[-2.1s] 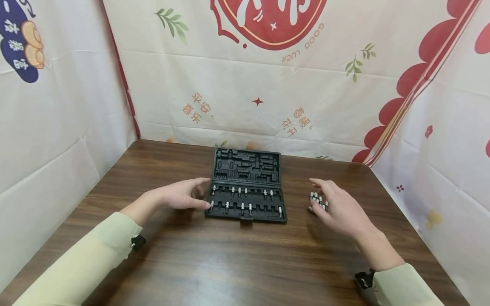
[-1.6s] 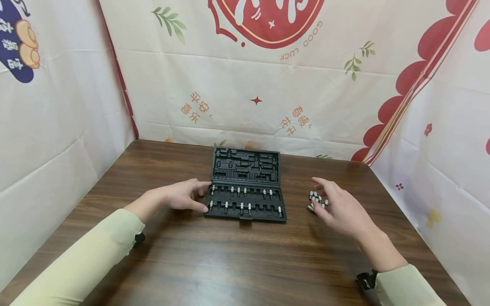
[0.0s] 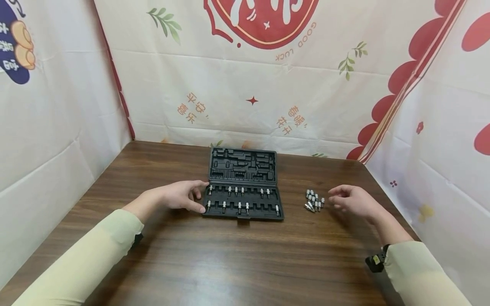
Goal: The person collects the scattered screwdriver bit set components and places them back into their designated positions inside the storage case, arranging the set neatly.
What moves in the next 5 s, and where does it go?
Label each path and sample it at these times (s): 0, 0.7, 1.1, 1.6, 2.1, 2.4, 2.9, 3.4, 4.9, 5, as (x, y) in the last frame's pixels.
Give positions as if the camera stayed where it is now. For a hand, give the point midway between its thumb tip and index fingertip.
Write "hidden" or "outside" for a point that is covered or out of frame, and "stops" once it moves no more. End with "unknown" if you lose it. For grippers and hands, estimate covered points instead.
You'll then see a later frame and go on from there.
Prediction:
small silver socket bit: (323, 201) (322, 202) (322, 201) (328, 201) (333, 197) (334, 193) (331, 190) (330, 188) (312, 177) (310, 177)
right hand: (336, 198) (330, 200) (331, 200) (336, 202) (339, 198) (340, 194) (335, 194) (334, 191) (319, 179) (316, 178)

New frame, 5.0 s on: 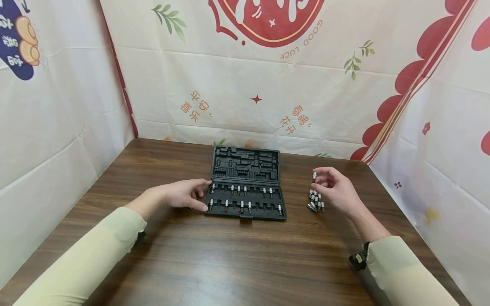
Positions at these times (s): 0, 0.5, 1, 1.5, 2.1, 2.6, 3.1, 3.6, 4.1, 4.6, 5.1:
small silver socket bit: (314, 177) (296, 173) (282, 175) (272, 177) (257, 177) (247, 174) (237, 172) (230, 174) (225, 181) (221, 185) (219, 187)
right hand: (320, 178) (303, 174) (290, 177) (279, 179) (264, 179) (254, 175) (244, 174) (237, 177) (231, 184) (228, 187) (226, 188)

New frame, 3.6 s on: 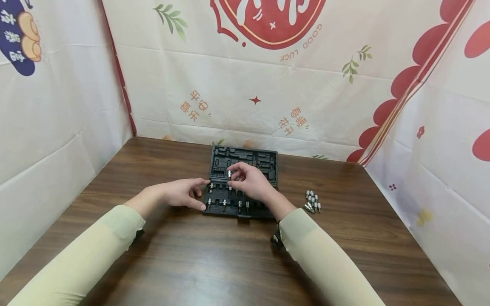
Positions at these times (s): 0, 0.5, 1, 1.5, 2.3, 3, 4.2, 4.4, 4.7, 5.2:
small silver socket bit: (229, 174) (223, 181) (220, 184) (218, 187) stops
right hand: (236, 177) (230, 184) (227, 187) stops

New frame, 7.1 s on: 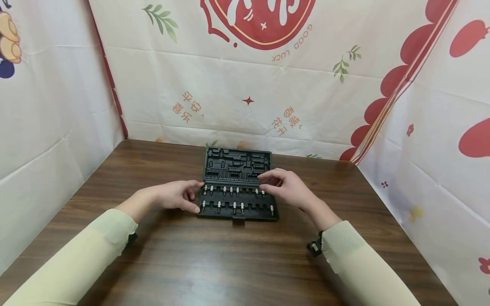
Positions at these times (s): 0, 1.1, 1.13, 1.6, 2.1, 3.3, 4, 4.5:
small silver socket bit: (313, 206) (313, 206) (313, 206) (314, 205) (315, 205) (321, 195) (316, 189) (313, 184)
right hand: (268, 183) (322, 204) (322, 204) (321, 206) (323, 207) (326, 196) (322, 191) (319, 186)

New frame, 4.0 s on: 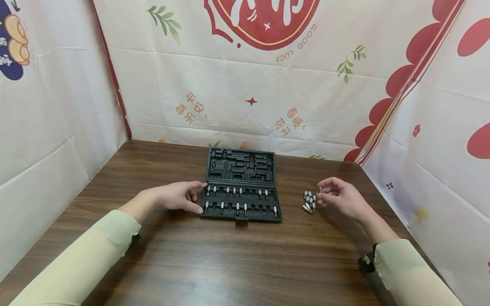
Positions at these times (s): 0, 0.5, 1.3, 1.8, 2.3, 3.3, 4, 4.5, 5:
small silver socket bit: (320, 190) (317, 185) (302, 175) (289, 170) (277, 168) (249, 167) (232, 173) (228, 175) (223, 182)
right hand: (326, 192) (323, 188) (308, 176) (295, 172) (282, 170) (255, 169) (239, 175) (235, 178) (229, 184)

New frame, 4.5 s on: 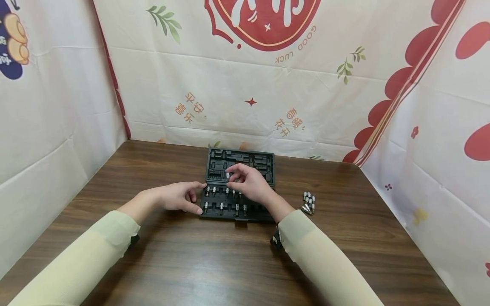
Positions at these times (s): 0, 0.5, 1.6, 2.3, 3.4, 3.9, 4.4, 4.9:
small silver socket bit: (227, 176) (222, 183) (220, 190) stops
right hand: (234, 179) (229, 184) (227, 190) (229, 189) (230, 190) (229, 190) (230, 187) (243, 187)

